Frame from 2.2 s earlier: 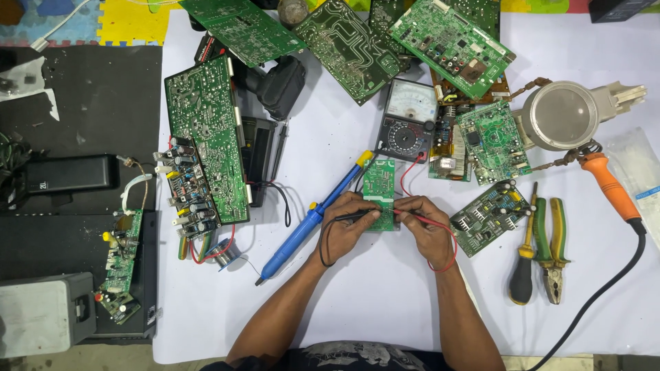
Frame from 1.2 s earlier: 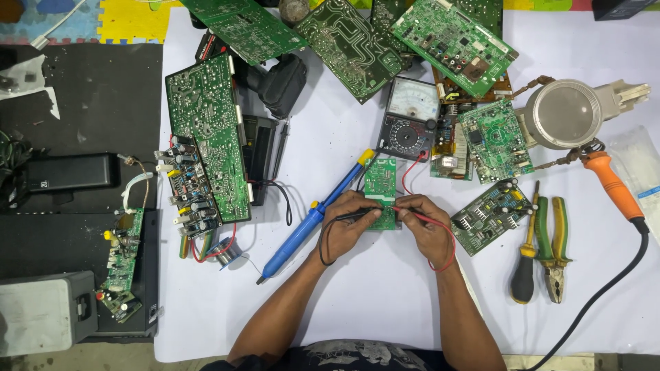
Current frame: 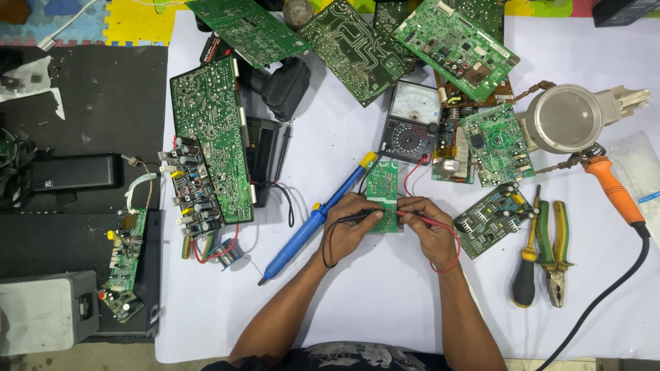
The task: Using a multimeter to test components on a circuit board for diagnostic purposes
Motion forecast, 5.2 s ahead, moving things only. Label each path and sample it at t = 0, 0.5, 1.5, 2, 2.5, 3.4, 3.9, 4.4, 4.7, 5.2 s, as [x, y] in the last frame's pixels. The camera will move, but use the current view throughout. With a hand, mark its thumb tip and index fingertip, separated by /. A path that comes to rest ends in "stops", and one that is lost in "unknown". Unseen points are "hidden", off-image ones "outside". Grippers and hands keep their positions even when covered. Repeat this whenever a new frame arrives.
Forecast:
black multimeter probe: [358, 216] [359, 217] [359, 216] [358, 216] [357, 218] [352, 230] stops
red multimeter probe: [421, 217] [425, 217] [425, 217] [425, 217] [425, 218] [422, 230] [418, 238] stops
left hand: [381, 212]/[381, 207] [382, 215]/[382, 209] [381, 217]/[383, 211] [381, 217]/[382, 212] [380, 218]/[380, 212] [374, 226]/[375, 220] stops
right hand: [405, 214]/[401, 211] [408, 212]/[404, 211] [409, 212]/[405, 212] [409, 213]/[405, 212] [407, 214]/[405, 211] [405, 223]/[405, 220] [402, 230]/[401, 222] stops

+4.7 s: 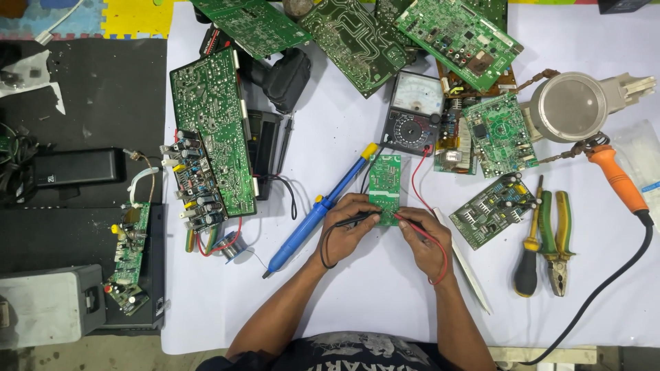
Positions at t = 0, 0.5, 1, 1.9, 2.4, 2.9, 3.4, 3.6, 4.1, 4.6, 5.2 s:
black multimeter probe: [356, 218] [355, 218] [355, 218] [348, 218] [347, 218] [348, 216] [346, 218] [345, 220] [346, 223] [345, 222] [341, 219]

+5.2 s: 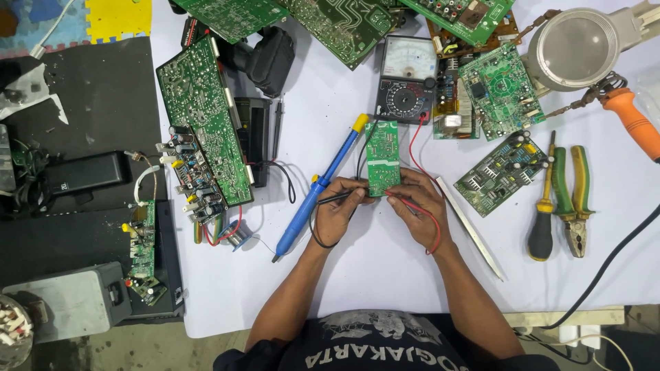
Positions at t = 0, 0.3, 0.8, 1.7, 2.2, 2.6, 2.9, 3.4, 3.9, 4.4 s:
black multimeter probe: [338, 197] [339, 197] [339, 197] [339, 197] [341, 196] [341, 196] [343, 197] [344, 197] [342, 198] [353, 198]

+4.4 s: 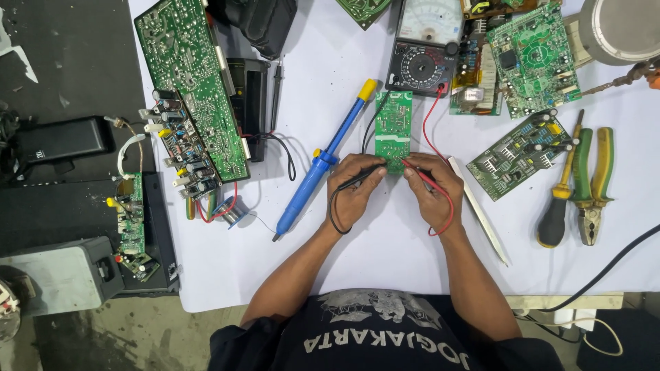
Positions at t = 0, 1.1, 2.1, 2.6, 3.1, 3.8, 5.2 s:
black multimeter probe: [359, 177] [363, 187] [381, 186] stops
red multimeter probe: [425, 178] [430, 190] [411, 183] stops
long flat metal blade tool: [480, 212] [480, 212] [480, 236] [499, 230] [466, 200] [473, 206] [468, 208]
left hand: [383, 168]/[383, 161] [382, 173]/[382, 161] [431, 254]/[430, 233] [398, 202]/[394, 177] [408, 173]/[375, 131] stops
right hand: [407, 169]/[409, 163] [415, 175]/[415, 162] [453, 237]/[472, 227] [437, 212]/[438, 198] [425, 166]/[426, 161] [433, 168]/[432, 169] [428, 170]/[426, 170]

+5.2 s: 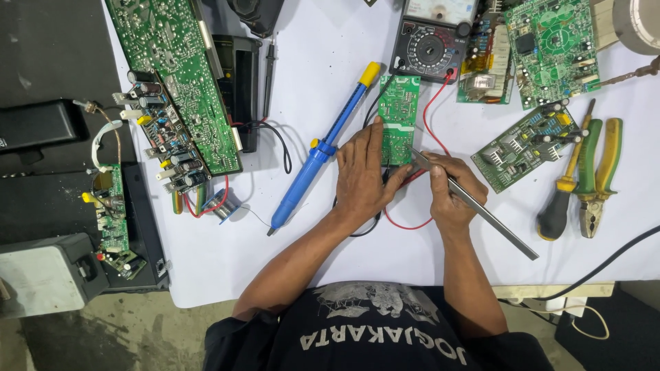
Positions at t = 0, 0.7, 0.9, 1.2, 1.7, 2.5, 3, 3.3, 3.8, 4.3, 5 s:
long flat metal blade tool: [475, 204] [470, 174] [468, 175] [467, 172] [461, 172] [468, 168] [470, 167] [470, 167] [463, 165] [460, 165] [454, 170]
left hand: [413, 165]/[378, 118] [411, 166]/[377, 119] [411, 166]/[378, 119] [411, 166]/[378, 119] [410, 167]/[378, 119] [411, 169]/[379, 120] [411, 169]/[379, 120] [412, 169]/[379, 119] [412, 169]/[380, 120] outside outside
right hand: [435, 163]/[433, 164] [439, 135]/[436, 134] [438, 135]/[433, 135] [435, 133]/[432, 132] [429, 134]/[426, 128] [424, 129]/[424, 129] [429, 128]/[428, 128] [433, 124]/[432, 122] [427, 126]/[424, 122] [421, 133]/[421, 123] [414, 135]/[416, 126]

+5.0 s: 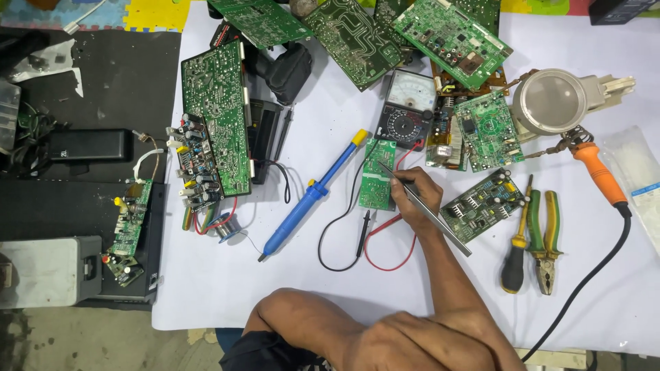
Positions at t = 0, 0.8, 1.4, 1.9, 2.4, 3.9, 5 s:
left hand: [463, 360]/[483, 350] [423, 326]/[398, 318] [443, 341]/[426, 325] [386, 193]/[385, 193] [377, 180]/[361, 160] stops
right hand: [393, 180]/[396, 174] [396, 175]/[396, 168] [392, 177]/[393, 171] [394, 171]/[393, 167] [394, 179]/[394, 176] [399, 174]/[400, 170] [403, 170]/[403, 167]

